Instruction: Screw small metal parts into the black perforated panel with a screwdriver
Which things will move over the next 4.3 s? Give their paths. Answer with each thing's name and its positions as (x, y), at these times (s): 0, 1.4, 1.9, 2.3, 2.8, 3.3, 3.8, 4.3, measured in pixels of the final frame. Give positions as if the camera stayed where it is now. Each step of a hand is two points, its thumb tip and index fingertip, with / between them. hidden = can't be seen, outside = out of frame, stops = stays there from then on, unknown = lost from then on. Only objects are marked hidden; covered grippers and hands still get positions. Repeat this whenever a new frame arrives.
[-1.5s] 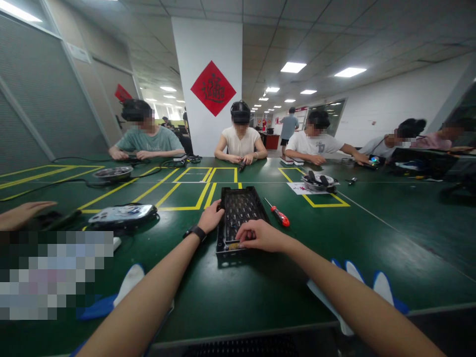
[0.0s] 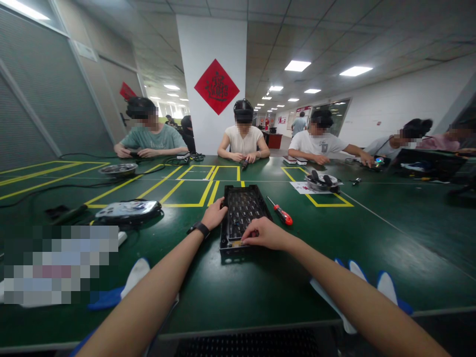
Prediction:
right hand: (245, 244)/(242, 242) (245, 243)/(242, 242) (246, 244)/(242, 242) (245, 243)/(243, 242) (254, 222)/(252, 222) (245, 220)/(244, 220) (247, 223)/(243, 224) (242, 229)/(240, 228)

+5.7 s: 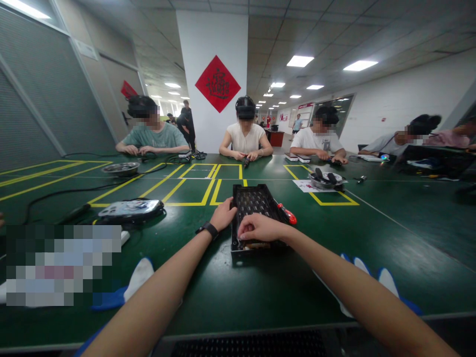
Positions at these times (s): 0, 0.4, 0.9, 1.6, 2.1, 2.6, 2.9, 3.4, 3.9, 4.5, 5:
red and black screwdriver: (287, 212) (286, 213) (286, 182) (262, 196) (273, 191) (268, 193) (260, 194) (261, 193) (263, 195) stops
left hand: (234, 208)/(234, 197) (234, 208)/(234, 198) (233, 207)/(234, 198) (252, 207)/(255, 217) (258, 217)/(261, 223) (251, 220)/(252, 225) (253, 227)/(253, 231) (255, 231)/(253, 230) (255, 228)/(255, 228) (255, 228)/(257, 227) (257, 231)/(257, 227)
right hand: (242, 236)/(239, 236) (283, 201)/(284, 199) (285, 185)/(286, 184) (271, 187)/(263, 185) (275, 192)/(261, 195) (261, 203)/(254, 192) (263, 200)/(253, 196) (266, 198)/(254, 195) stops

